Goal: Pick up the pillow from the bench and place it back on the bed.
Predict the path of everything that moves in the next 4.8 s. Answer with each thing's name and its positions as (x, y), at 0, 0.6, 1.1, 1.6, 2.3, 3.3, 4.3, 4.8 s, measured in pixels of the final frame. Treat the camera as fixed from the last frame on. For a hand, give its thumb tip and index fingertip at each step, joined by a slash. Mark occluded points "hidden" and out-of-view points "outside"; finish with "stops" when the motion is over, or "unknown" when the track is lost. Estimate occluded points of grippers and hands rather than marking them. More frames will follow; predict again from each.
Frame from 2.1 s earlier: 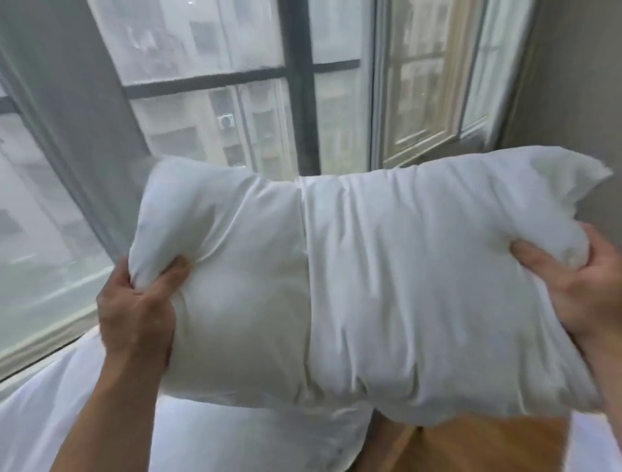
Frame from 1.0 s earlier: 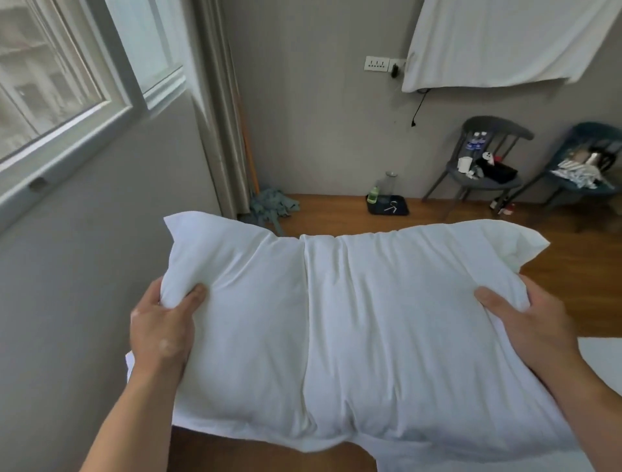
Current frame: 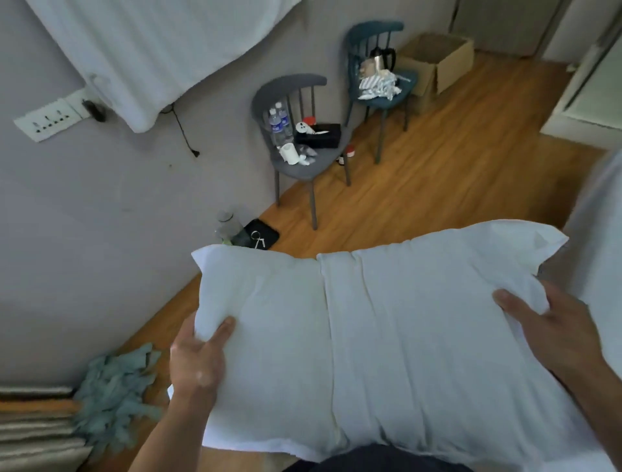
white pillow: (374, 350) (469, 74) outside outside outside outside hidden hidden
left hand: (231, 318)/(216, 310) (374, 99)/(362, 101) (453, 28)/(442, 29) outside outside outside outside outside
right hand: (502, 287)/(509, 279) (558, 136)/(564, 136) (610, 40)/(617, 41) outside outside outside outside unknown

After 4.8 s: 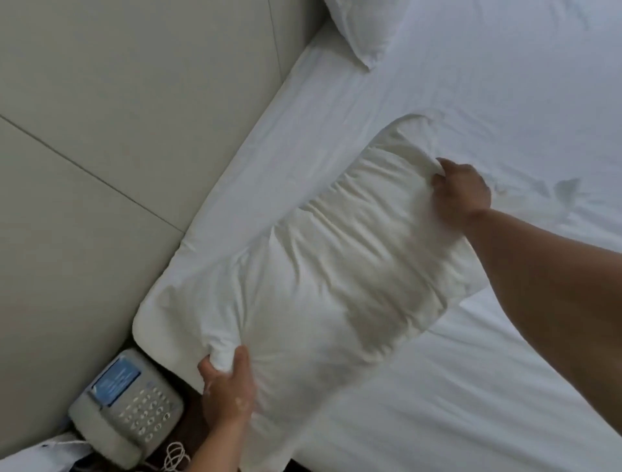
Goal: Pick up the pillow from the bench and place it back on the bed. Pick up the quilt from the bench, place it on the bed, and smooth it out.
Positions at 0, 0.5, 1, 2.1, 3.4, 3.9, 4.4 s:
white pillow: (326, 282) (339, 301) (299, 253) (225, 204) (223, 168) stops
left hand: (243, 347)/(217, 361) (327, 235)/(303, 215) (286, 186)/(274, 173) (200, 149)/(175, 121) outside outside unknown
right hand: (436, 178)/(434, 165) (389, 287)/(443, 283) (344, 226)/(381, 189) (248, 195)/(274, 185) outside outside unknown

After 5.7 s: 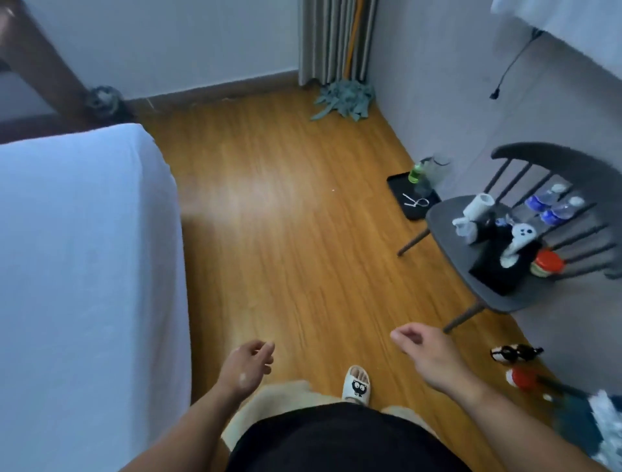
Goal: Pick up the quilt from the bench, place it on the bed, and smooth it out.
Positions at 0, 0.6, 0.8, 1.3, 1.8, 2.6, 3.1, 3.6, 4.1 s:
left hand: (270, 341)/(273, 350) (204, 154)/(210, 165) (184, 103)/(191, 113) (142, 63)/(151, 70) (64, 20)/(75, 26) outside outside outside outside
right hand: (391, 334)/(391, 341) (304, 134)/(306, 140) (279, 101)/(280, 107) (183, 11)/(184, 13) outside outside outside outside outside

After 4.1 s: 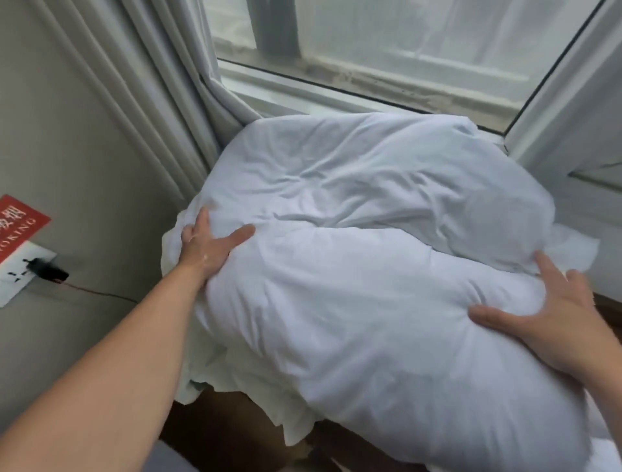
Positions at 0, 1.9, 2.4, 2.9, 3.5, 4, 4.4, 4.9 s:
white quilt: (379, 263) hidden hidden hidden outside outside hidden outside

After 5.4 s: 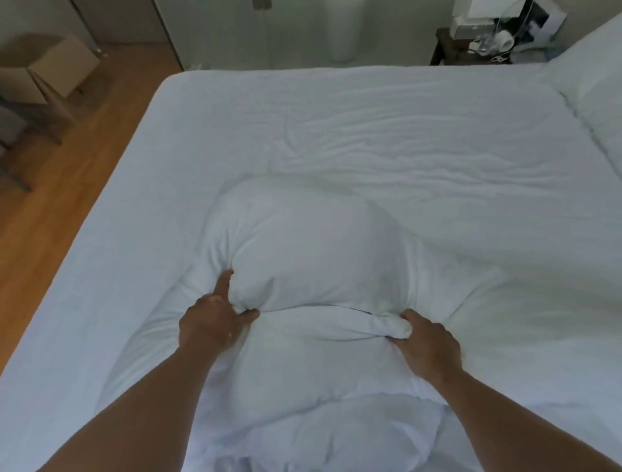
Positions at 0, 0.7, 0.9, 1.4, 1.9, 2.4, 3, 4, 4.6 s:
white quilt: (326, 326) (371, 193) (344, 224) (368, 283) (354, 312) (374, 327) (618, 430) outside outside
left hand: (260, 309)/(229, 269) (312, 80)/(284, 39) (349, 255)/(326, 222) (342, 403)/(348, 344) (167, 296)/(157, 289) outside outside outside outside
right hand: (384, 328)/(400, 322) (469, 63)/(495, 48) (417, 241)/(434, 195) (452, 418)/(493, 389) (278, 396)/(292, 372) outside outside outside outside

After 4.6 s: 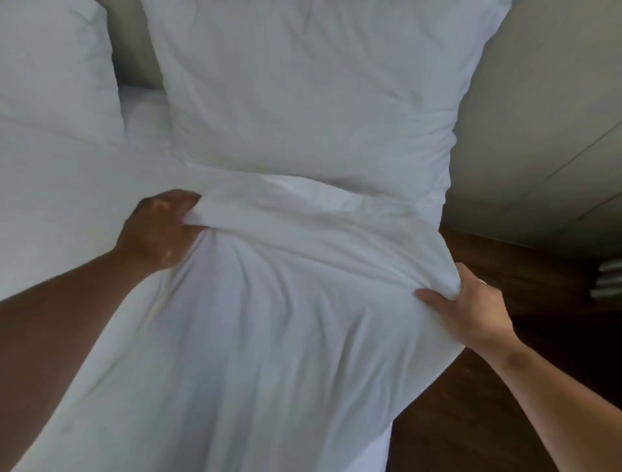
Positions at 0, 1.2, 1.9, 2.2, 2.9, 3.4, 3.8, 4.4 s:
white quilt: (267, 341) (248, 326) outside outside outside outside outside outside
left hand: (208, 217)/(198, 207) (290, 348)/(280, 317) outside outside outside outside outside outside
right hand: (415, 284)/(438, 265) (325, 374)/(319, 334) outside (316, 441)/(320, 403) outside outside outside outside

